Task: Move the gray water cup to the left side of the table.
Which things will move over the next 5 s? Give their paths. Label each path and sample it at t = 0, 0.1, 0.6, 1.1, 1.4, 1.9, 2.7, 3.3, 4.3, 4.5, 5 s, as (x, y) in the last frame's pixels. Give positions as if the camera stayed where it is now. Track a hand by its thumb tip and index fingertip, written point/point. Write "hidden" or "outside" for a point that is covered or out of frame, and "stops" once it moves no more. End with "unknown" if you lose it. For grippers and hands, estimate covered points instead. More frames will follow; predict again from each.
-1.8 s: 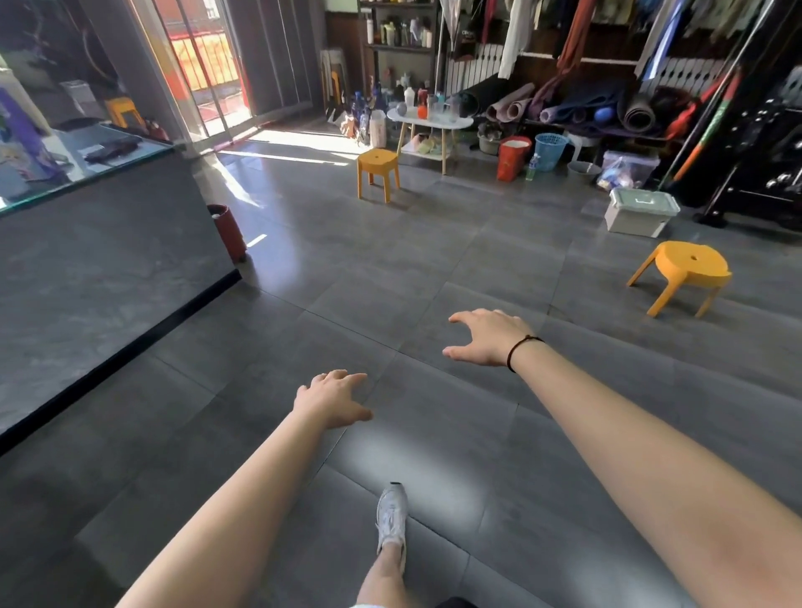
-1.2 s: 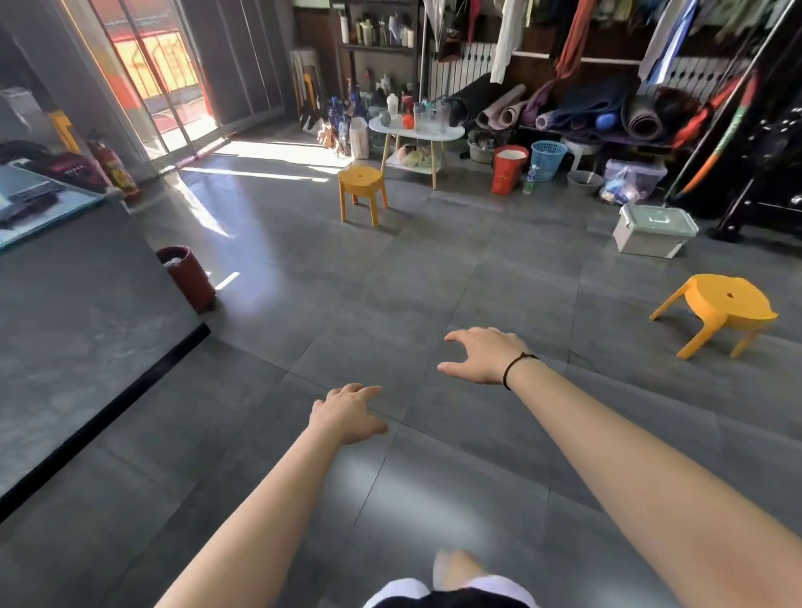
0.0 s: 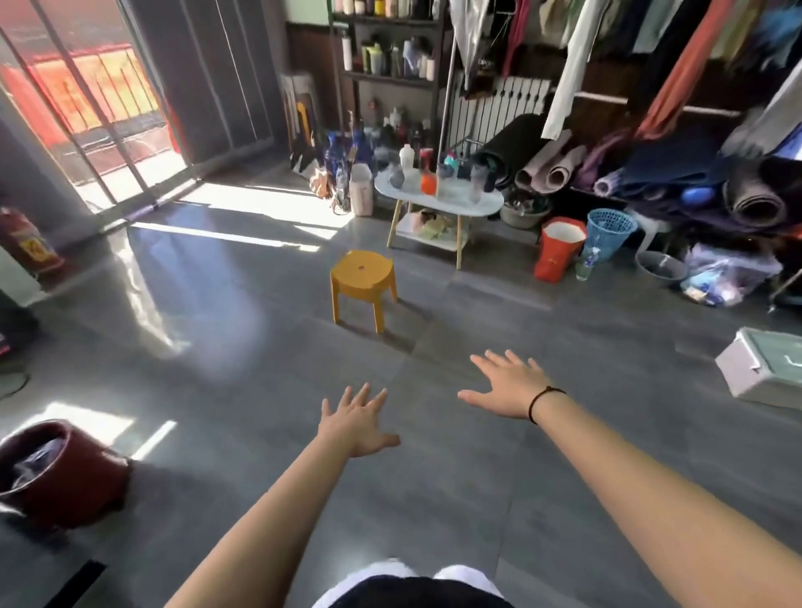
left hand: (400, 434)/(383, 384) (399, 391)/(386, 349) (413, 262)/(404, 242) (420, 193)/(413, 185) (425, 164)/(423, 156) (438, 141)/(438, 136) (429, 132)/(430, 132) (440, 157)/(448, 146) (443, 182)/(441, 163) (444, 180)/(443, 167) (442, 170)/(442, 163)
right hand: (459, 390)/(473, 352) (452, 350)/(466, 319) (443, 229)/(452, 219) (452, 171)/(459, 168) (452, 147)/(460, 146) (456, 130)/(463, 131) (453, 130)/(455, 135) (439, 164)/(455, 156) (441, 208)/(464, 204) stops

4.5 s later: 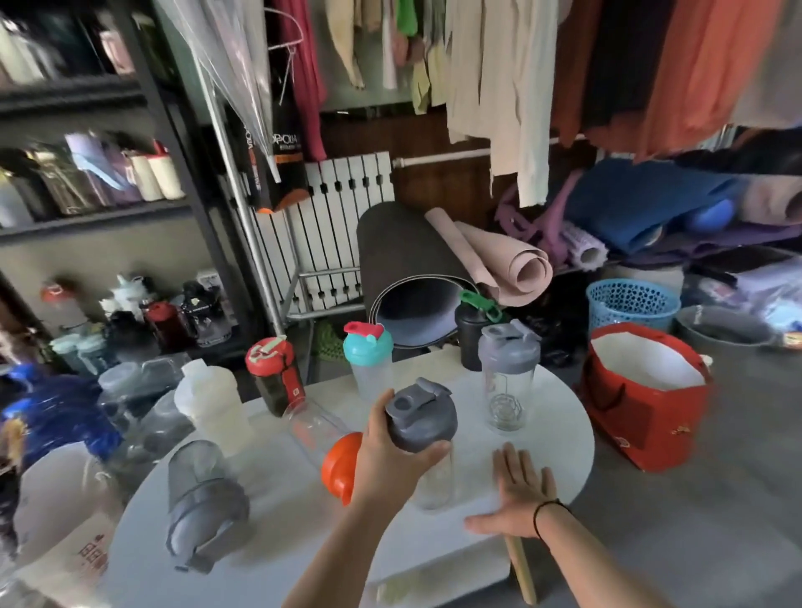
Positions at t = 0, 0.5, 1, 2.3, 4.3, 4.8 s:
clear shaker cup with dark gray lid: (425, 443) (422, 445) (422, 445) (214, 425) (245, 436) (245, 436)
gray-lidded shaker cup with whisk ball: (508, 374) (508, 374) (508, 374) (337, 491) (294, 482) (294, 482)
left hand: (453, 447)/(396, 389) (418, 409)/(389, 376) (331, 342)/(328, 323) (238, 424)/(164, 384) unknown
right hand: (464, 523)/(498, 447) (466, 519)/(500, 446) (503, 439)/(545, 379) (316, 549)/(334, 440) (522, 463)/(519, 422) (501, 428)/(513, 394)

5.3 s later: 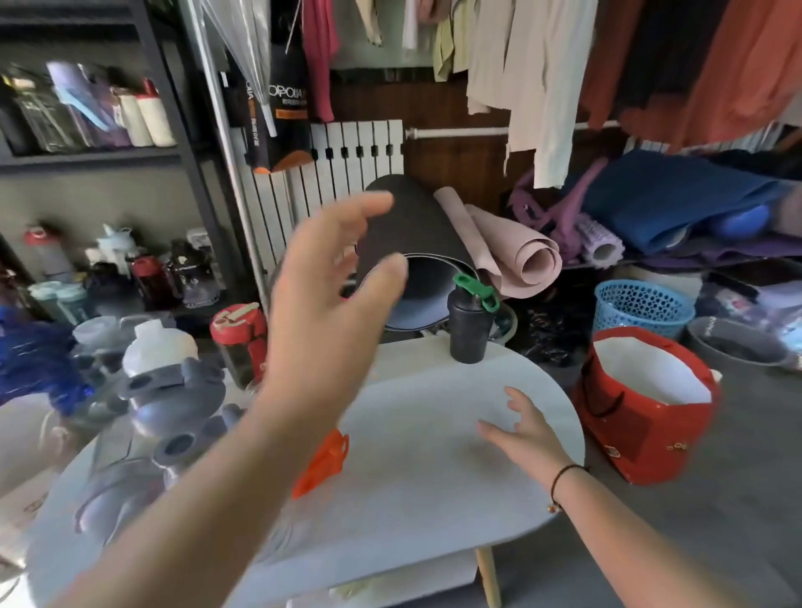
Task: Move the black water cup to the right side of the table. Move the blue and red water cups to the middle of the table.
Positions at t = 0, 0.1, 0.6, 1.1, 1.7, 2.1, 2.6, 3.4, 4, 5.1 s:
black shaker cup with green cap: (471, 320) (471, 320) (471, 320) (471, 320) (473, 333) (473, 339) (463, 323) stops
shaker cup with blue lid and pink cap: (348, 340) (348, 340) (348, 340) (348, 340) (348, 340) (348, 340) (348, 340) (346, 336) (403, 328) (409, 325)
left hand: (416, 278)/(412, 223) (499, 336)/(490, 294) (445, 394)/(433, 365) (440, 390)/(431, 365) (433, 396)/(426, 361) (454, 390)/(439, 341) (459, 382)/(439, 349) (388, 363)/(316, 355) (427, 352)/(382, 342) (288, 305)/(223, 277)
right hand: (477, 419)/(504, 383) (474, 425)/(504, 385) (478, 392)/(500, 361) (477, 363)/(505, 346) (464, 367)/(483, 330) (455, 369)/(466, 348) (446, 355)/(468, 331) (492, 412)/(531, 387) stops

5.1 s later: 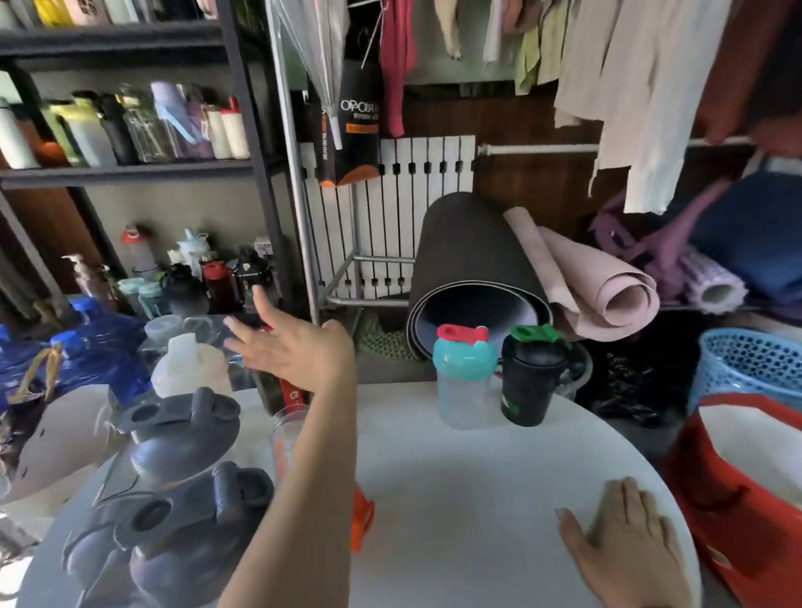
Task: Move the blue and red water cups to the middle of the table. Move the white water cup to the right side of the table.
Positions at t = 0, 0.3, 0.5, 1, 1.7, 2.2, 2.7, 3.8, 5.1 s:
dark bottle with red lid and strap: (283, 389) (283, 389) (277, 362) (322, 346) (401, 377) (403, 371) (402, 370) hidden (401, 379)
left hand: (325, 330)/(256, 295) (317, 351)/(254, 335) (327, 345)/(276, 345) (353, 335)/(311, 325) (423, 371)/(383, 333) (425, 360)/(372, 328) (427, 359)/(371, 332) (380, 342)/(364, 267) (111, 492)/(127, 455)
right hand: (559, 499)/(620, 468) (556, 493)/(616, 461) (554, 501)/(614, 466) (559, 499)/(612, 467) (560, 498)/(613, 467) (559, 499)/(612, 468) (560, 499)/(614, 468) (335, 497)/(364, 443) (297, 557)/(300, 497)

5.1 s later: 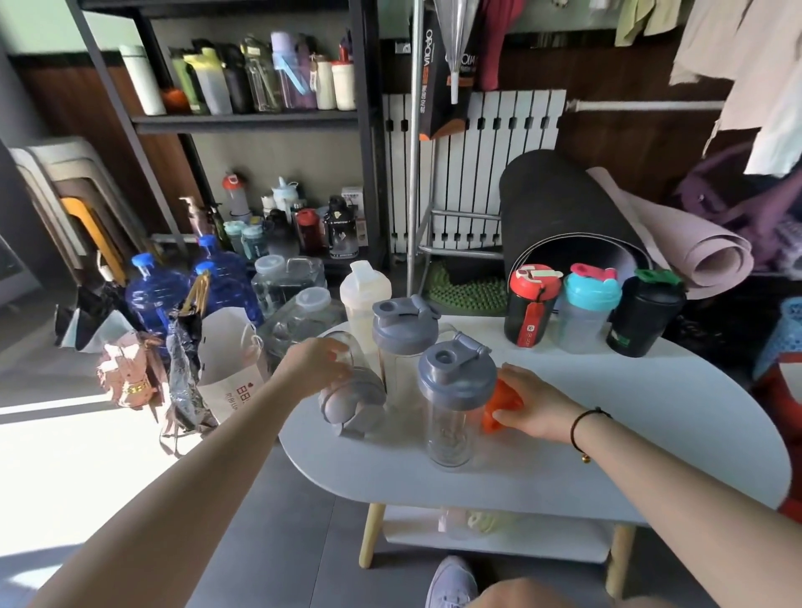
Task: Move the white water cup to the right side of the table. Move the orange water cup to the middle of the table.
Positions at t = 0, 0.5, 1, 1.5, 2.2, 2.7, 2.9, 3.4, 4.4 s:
gray-lidded shaker cup with whisk ball: (454, 401) (454, 401) (454, 401) (454, 401) (454, 401) (454, 401) (454, 401) (468, 405) (636, 315)
translucent white shaker cup: (366, 302) (374, 289) (518, 181) (692, 335) (686, 344) stops
left hand: (348, 366)/(346, 344) (379, 306)/(381, 270) (543, 177)/(518, 127) (732, 361)/(703, 315) (710, 357)/(698, 286) (719, 341)/(708, 254) (761, 242)/(745, 153) (483, 420)/(528, 368) (636, 326)/(689, 271)
right hand: (491, 415)/(479, 381) (511, 389)/(517, 342) (620, 446)/(624, 418) (684, 476)/(720, 436) (671, 482)/(720, 421) (664, 476)/(719, 419) (667, 472)/(718, 419) (683, 473)/(718, 421) (671, 474)/(724, 420)

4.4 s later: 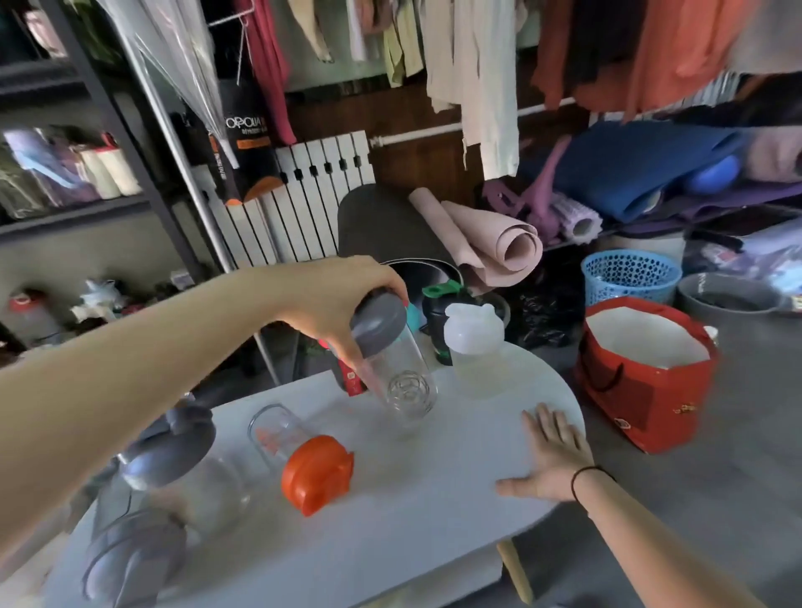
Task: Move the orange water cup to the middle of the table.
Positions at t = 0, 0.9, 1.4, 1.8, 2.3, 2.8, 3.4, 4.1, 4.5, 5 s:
gray-lidded shaker cup with whisk ball: (391, 351) (416, 361) stops
clear shaker cup with orange lid: (305, 460) (305, 460) (323, 426) (337, 401) (352, 373) (352, 373) (341, 375) (345, 383) (342, 379) (338, 377)
left hand: (366, 375)/(406, 301) (402, 367)/(434, 292) unknown

